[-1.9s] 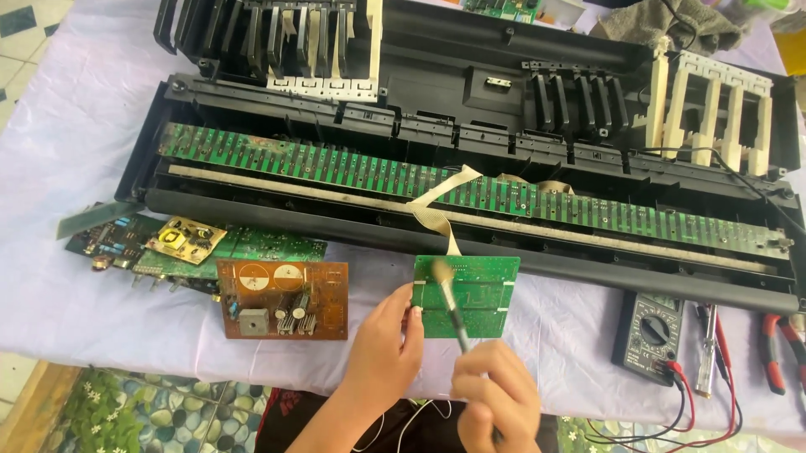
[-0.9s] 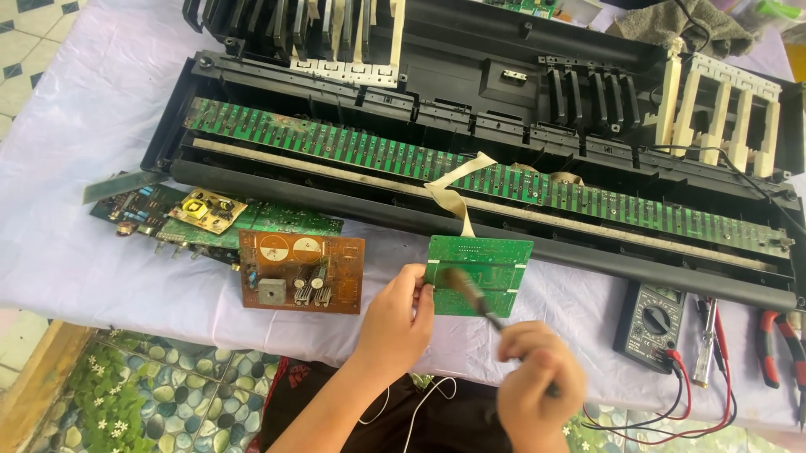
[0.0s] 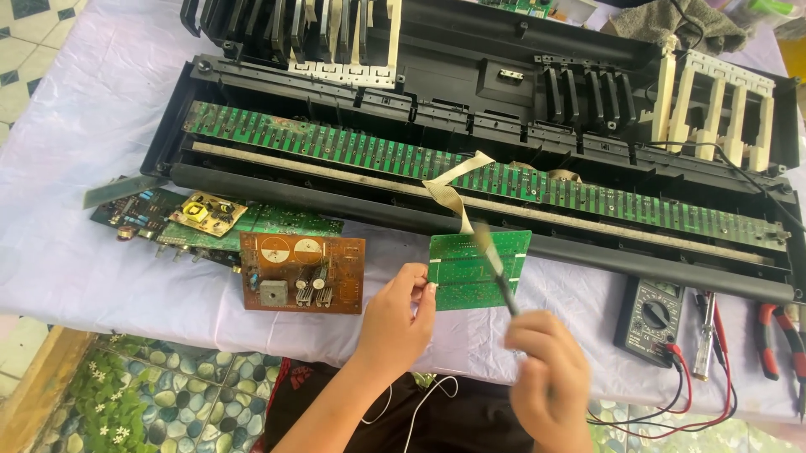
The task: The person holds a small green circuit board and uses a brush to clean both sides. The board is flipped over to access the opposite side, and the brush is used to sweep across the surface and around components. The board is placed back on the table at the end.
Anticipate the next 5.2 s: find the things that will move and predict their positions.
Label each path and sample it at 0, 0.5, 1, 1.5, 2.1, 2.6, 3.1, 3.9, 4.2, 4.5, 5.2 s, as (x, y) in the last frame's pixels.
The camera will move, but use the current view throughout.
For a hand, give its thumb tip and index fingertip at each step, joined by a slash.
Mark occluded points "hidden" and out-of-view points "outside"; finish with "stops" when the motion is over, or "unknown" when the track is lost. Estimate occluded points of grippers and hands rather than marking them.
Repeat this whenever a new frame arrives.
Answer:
black-handled paintbrush: (509, 299) (497, 309) (488, 339) (529, 328) (564, 291) (488, 332) (544, 309) (573, 308) (498, 308) (525, 308) (561, 302)
right hand: (539, 360)/(507, 353) (522, 352)/(482, 345) (519, 355)/(490, 359) (556, 340)/(521, 349) (589, 345)/(545, 324) (541, 356)/(497, 362) (559, 352)/(537, 338) (610, 340)/(566, 332) (504, 351)/(477, 342) (556, 344)/(516, 342) (580, 332)/(543, 330)

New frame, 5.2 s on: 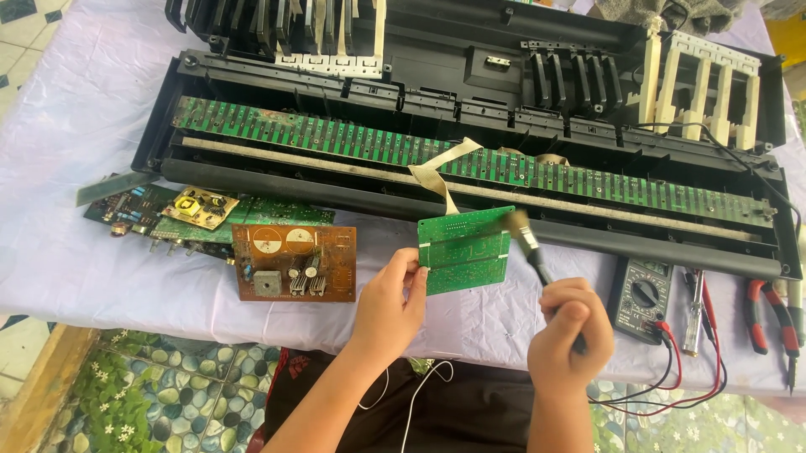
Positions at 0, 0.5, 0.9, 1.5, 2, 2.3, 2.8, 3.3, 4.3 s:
black-handled paintbrush: (547, 281) (475, 336) (531, 296) (504, 311) (516, 302) (517, 289) (514, 293) (468, 313) (529, 272)
right hand: (564, 307)/(530, 309) (488, 326)/(479, 348) (542, 291)/(523, 314) (497, 310)/(487, 331) (546, 289)/(514, 314) (534, 309)/(504, 318) (527, 311)/(500, 323) (525, 335)/(480, 332) (535, 320)/(505, 308)

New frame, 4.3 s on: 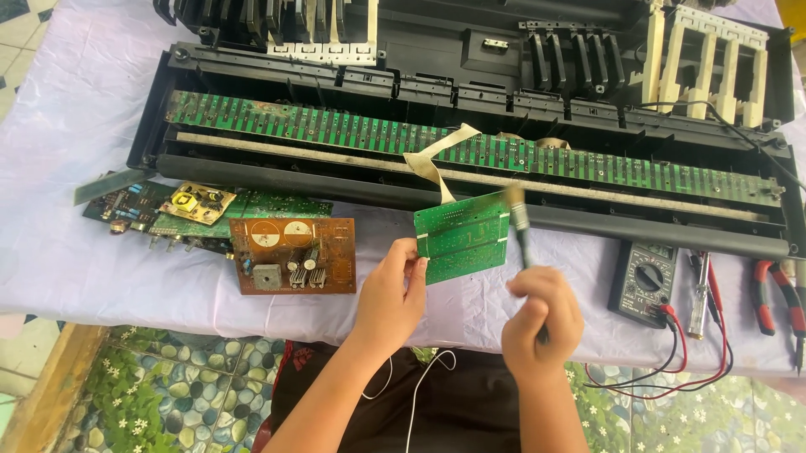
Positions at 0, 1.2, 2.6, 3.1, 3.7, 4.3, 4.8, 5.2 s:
small green circuit board: (461, 237) (461, 236) (464, 236) (464, 237) (436, 264) (441, 275) (446, 284) (446, 283)
black-handled paintbrush: (528, 260) (468, 287) (561, 267) (563, 267) (581, 268) (590, 278) (537, 278) (513, 284)
left hand: (422, 263)/(423, 257) (421, 262)/(422, 256) (424, 264)/(425, 248) (424, 263)/(427, 247) (421, 291)/(439, 274) (474, 314)/(471, 304) (440, 312)/(435, 294) (441, 324)/(429, 292)
right hand: (534, 309)/(505, 297) (495, 327)/(463, 319) (596, 313)/(548, 298) (600, 312)/(550, 297) (623, 317)/(566, 300) (647, 335)/(584, 314) (535, 298)/(544, 295) (518, 296)/(519, 284)

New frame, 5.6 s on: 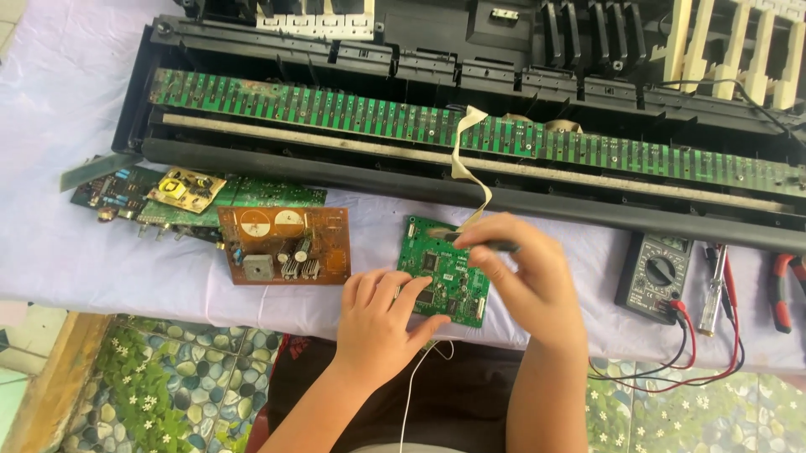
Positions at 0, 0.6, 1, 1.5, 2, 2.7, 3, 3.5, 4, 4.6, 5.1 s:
black-handled paintbrush: (472, 239) (492, 251) (467, 258) (448, 254) (461, 264) (448, 284) (448, 293) (494, 294) (492, 296) (497, 293) (498, 277)
left hand: (448, 312)/(425, 282) (450, 315)/(401, 291) (451, 315)/(398, 269) (460, 314)/(395, 276) stops
right hand: (476, 247)/(463, 243) (499, 256)/(486, 250) (472, 263)/(458, 262) (442, 271)/(431, 261) (464, 280)/(450, 275) (458, 288)/(440, 285) (452, 285)/(440, 284) (495, 276)/(483, 267) (494, 272)/(479, 262) (501, 275)/(484, 268) (507, 274)/(489, 266)

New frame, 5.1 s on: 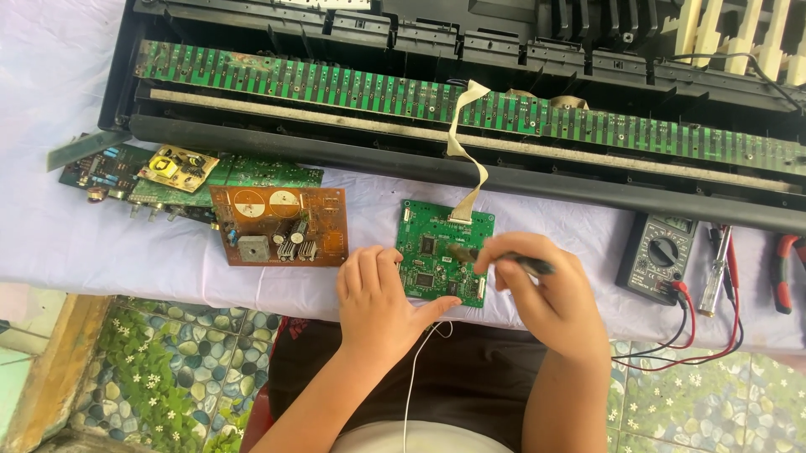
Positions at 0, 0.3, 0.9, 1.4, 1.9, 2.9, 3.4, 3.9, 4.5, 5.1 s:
black-handled paintbrush: (499, 259) (461, 248) (449, 250) (463, 269) (480, 252) (491, 255) (453, 247) (466, 237) (538, 246) (517, 257)
left hand: (457, 301)/(396, 259) (460, 298)/(397, 260) (457, 298)/(397, 262) (463, 294)/(397, 260) (439, 308)/(399, 258) (417, 300)/(394, 267) (419, 301)/(398, 267) (415, 294)/(393, 268) (422, 290)/(393, 266) (415, 293)/(393, 265)
right hand: (509, 256)/(490, 248) (450, 259)/(433, 249) (449, 254)/(436, 265) (462, 267)/(440, 275) (497, 261)/(462, 264) (514, 272)/(477, 258) (442, 259)/(423, 252) (479, 239)/(464, 233) (519, 225)/(513, 245) (486, 263)/(484, 284)

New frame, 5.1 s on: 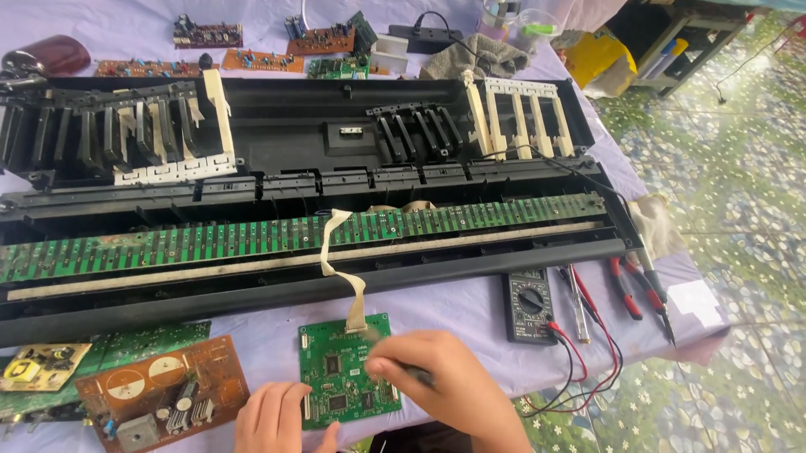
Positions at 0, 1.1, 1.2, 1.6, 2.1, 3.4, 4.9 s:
black-handled paintbrush: (397, 357) (392, 358) (396, 372) (403, 376) (413, 373) outside (401, 356)
right hand: (369, 372)/(377, 392) (372, 355)/(372, 386) (368, 363)/(374, 395) (376, 360)/(373, 395) (393, 351)/(389, 382) outside (388, 367)/(389, 381)

